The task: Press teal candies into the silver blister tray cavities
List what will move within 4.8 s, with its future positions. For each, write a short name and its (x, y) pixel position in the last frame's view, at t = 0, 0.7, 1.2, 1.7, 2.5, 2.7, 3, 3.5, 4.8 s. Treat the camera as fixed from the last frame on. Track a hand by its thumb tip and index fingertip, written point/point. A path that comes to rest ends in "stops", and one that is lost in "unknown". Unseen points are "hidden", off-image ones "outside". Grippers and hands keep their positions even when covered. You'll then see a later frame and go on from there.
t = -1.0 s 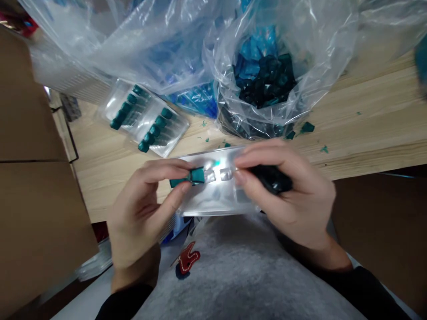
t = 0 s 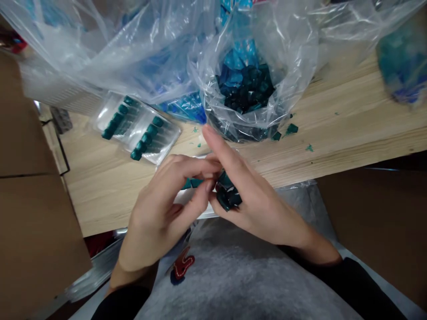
handful of teal candies: (228, 193) (250, 185) (243, 197) (255, 192) (253, 202) (253, 198) (256, 201) (259, 200) (259, 218)
teal candy: hidden (187, 174) (189, 180) (196, 184) (193, 217) (188, 219) (180, 229) (184, 218) (183, 197)
teal candy: hidden (206, 179) (206, 185) (213, 186) (213, 216) (214, 217) (216, 226) (215, 215) (216, 215)
left hand: (212, 187)/(225, 172) (189, 182)/(178, 167) (186, 182)/(175, 181) (195, 197)/(194, 187) (189, 219)/(189, 222) (180, 224)/(182, 225) (162, 237)/(171, 228) (208, 230)/(192, 218) (189, 205)/(168, 181)
right hand: (211, 192)/(199, 123) (206, 191)/(194, 167) (212, 189)/(213, 205) (217, 190)/(221, 199) (211, 219)/(221, 225) (213, 225)/(224, 231) (228, 248)/(229, 243) (218, 229)/(230, 235) (212, 236)/(225, 242)

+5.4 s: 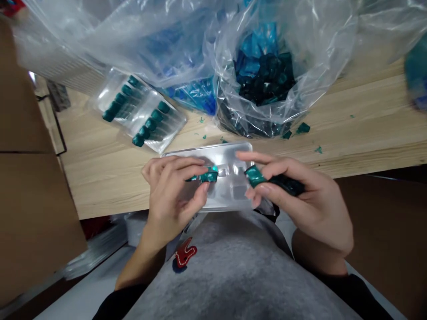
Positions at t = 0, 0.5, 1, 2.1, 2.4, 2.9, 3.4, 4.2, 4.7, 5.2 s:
clear blister tray: (212, 180) (212, 180) (212, 180) (210, 178) (209, 179) (200, 193) (103, 132) (53, 95) stops
handful of teal candies: (287, 185) (308, 172) (287, 183) (306, 173) (295, 178) (286, 188) (291, 181) (220, 172) (235, 184) (226, 198)
teal candy: hidden hidden hidden (207, 173) (205, 173) (190, 177) (79, 130) (94, 98) stops
teal candy: (209, 175) (223, 171) (229, 171) (224, 171) (223, 171) (212, 176) (109, 114) (105, 87) stops
teal candy: (255, 176) (277, 159) (252, 179) (241, 170) (240, 170) (235, 175) (136, 95) (114, 78) stops
teal candy: hidden hidden hidden hidden hidden hidden hidden hidden (178, 186) (193, 184)
left hand: (207, 182)/(213, 168) (219, 181)/(228, 169) (228, 196)/(234, 172) (206, 215)/(205, 215) (201, 205)/(197, 212) (182, 228)/(187, 229) (114, 161)/(112, 136) (172, 171)/(178, 151) (193, 202)/(177, 175) (190, 185)/(195, 172)
right hand: (251, 185)/(257, 193) (273, 168)/(278, 171) (256, 180)/(252, 181) (295, 157)/(282, 157) (265, 166)/(260, 166) (261, 187)/(252, 174) (278, 181)/(270, 158) (209, 191)/(188, 131) (205, 197)/(190, 166) (203, 193)/(180, 183)

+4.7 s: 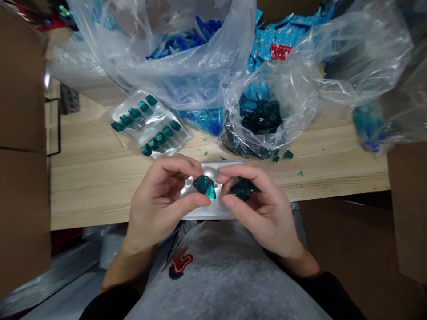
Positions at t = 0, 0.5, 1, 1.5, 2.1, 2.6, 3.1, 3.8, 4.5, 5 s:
handful of teal candies: (244, 188) (236, 199) (237, 205) (247, 202) (255, 189) (259, 181) (221, 190) hidden hidden hidden
teal candy: (205, 187) (210, 188) (209, 194) (224, 199) (207, 227) (182, 183) hidden hidden (185, 185) (185, 185)
teal candy: hidden hidden hidden hidden hidden hidden (219, 186) (210, 207) (197, 184) (198, 183)
teal candy: hidden hidden hidden hidden hidden hidden hidden hidden (235, 191) (243, 181)
left hand: (217, 198)/(203, 179) (204, 190)/(216, 178) (206, 191)/(210, 185) (213, 207)/(219, 192) (208, 244)/(209, 225) (190, 191)/(185, 180) (201, 204)/(204, 185) (212, 218)/(208, 197) (194, 191)/(198, 183) (191, 186)/(197, 181)
right hand: (219, 198)/(214, 173) (216, 196)/(204, 186) (219, 195)/(207, 187) (225, 194)/(217, 194) (213, 224)/(207, 220) (251, 190)/(254, 165) (218, 204)/(212, 154) (212, 211)/(208, 208) (218, 194)/(209, 179) (241, 187)/(230, 169)

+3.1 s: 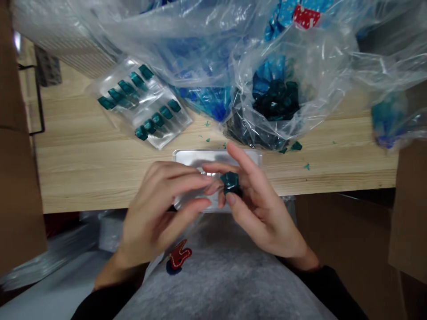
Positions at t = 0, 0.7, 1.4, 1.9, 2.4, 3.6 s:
teal candy: (230, 180) (220, 205) (201, 174) (202, 173) hidden (205, 176)
teal candy: hidden hidden (246, 186) (258, 175) (279, 174) (219, 175)
left hand: (208, 199)/(213, 178) (222, 219)/(218, 194) (198, 182)/(202, 174) (193, 177)/(201, 171) (222, 173)/(226, 173) (213, 178)/(224, 171)
right hand: (226, 199)/(224, 141) (221, 208)/(217, 205) (226, 187)/(216, 170) (253, 181)/(244, 161) (270, 177)/(273, 163) (247, 179)/(244, 156)

